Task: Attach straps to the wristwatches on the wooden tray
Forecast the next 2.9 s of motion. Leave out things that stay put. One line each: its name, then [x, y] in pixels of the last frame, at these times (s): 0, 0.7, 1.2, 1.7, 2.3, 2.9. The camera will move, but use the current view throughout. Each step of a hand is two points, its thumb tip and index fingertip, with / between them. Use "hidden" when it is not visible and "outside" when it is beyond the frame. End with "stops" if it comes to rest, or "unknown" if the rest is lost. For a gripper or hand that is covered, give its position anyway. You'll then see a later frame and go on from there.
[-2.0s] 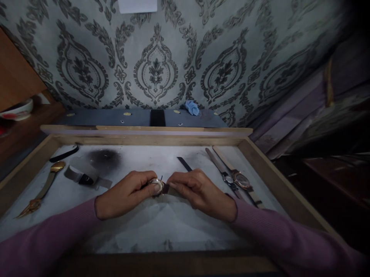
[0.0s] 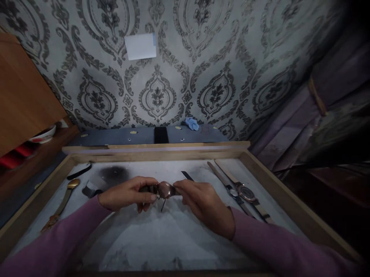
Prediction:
round wristwatch with brown strap: [165, 189] [160, 199] [28, 139] [48, 158] [49, 164] [49, 170]
left hand: [160, 198]/[165, 197] [161, 216]/[155, 206] [31, 144]/[47, 146] [52, 161]/[57, 159] [41, 173]/[48, 166] [38, 179]/[45, 173]
right hand: [182, 189]/[174, 193] [183, 180]/[176, 177] [181, 183]/[176, 179] [179, 184]/[174, 180] stops

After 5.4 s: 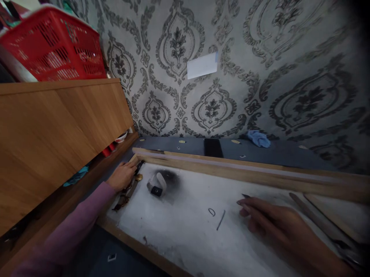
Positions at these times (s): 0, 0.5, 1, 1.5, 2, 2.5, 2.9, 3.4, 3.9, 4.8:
black smartwatch with grey strap: [156, 190] [155, 192] [170, 195] [217, 209] [225, 204] [223, 203] [223, 201] [210, 188] [209, 207] [218, 233]
left hand: [134, 172]/[137, 176] [152, 191]/[159, 185] [175, 197]/[176, 196] [225, 194]/[227, 202] [230, 205]/[225, 206] [227, 204]/[226, 202] [224, 201]/[224, 197] [212, 174]/[206, 182] [224, 196]/[213, 207] [224, 210]/[208, 210]
right hand: [247, 205]/[238, 207] [247, 207]/[239, 210] [235, 225]/[228, 227] [232, 212]/[223, 208] [241, 203]/[230, 199] [242, 207]/[235, 206] [247, 198]/[244, 210] [237, 203]/[229, 219] [234, 214]/[232, 222] [217, 255]/[218, 223]

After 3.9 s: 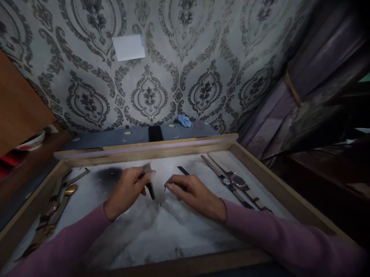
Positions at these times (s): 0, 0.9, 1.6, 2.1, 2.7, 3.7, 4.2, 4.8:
black smartwatch with grey strap: [150, 189] [161, 207] [159, 207] [160, 209] [167, 195] stops
thin metal tool: hidden hidden hidden hidden [177, 188] [185, 177] [188, 185] [177, 176]
left hand: [157, 174]/[151, 187] [159, 186]/[147, 192] [161, 214]/[160, 193] [164, 224]/[163, 197] [168, 209]/[171, 181] [172, 208]/[168, 182] stops
right hand: [166, 186]/[167, 193] [159, 227]/[160, 198] [157, 228]/[164, 201] [159, 241]/[164, 205] [180, 190]/[172, 189] [181, 176]/[183, 179] [181, 172]/[187, 177] [175, 169]/[172, 177]

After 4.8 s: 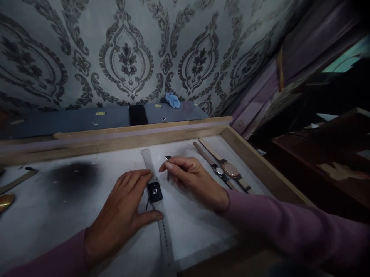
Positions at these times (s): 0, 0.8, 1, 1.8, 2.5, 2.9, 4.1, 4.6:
thin metal tool: [168, 174] [156, 178] [155, 177] [153, 181] [152, 176] [153, 178] stops
right hand: [165, 165]/[161, 175] [161, 171]/[160, 180] [160, 171]/[158, 179] [160, 190]/[165, 200] [155, 169]/[155, 179] [155, 174]/[157, 182] [160, 172]/[160, 179] [155, 178]/[158, 185]

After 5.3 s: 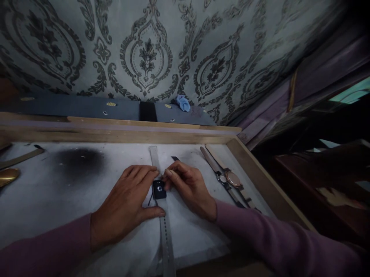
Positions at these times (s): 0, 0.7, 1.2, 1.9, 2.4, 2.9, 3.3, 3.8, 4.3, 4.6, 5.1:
right hand: [167, 170]/[165, 178] [165, 171]/[165, 179] [165, 172]/[165, 179] [166, 172]/[165, 179] [165, 170]/[165, 178] [166, 170]/[165, 177] [166, 171]/[164, 178] [165, 171]/[164, 179] [160, 174]/[162, 183] [162, 173]/[163, 181] [163, 173]/[164, 181]

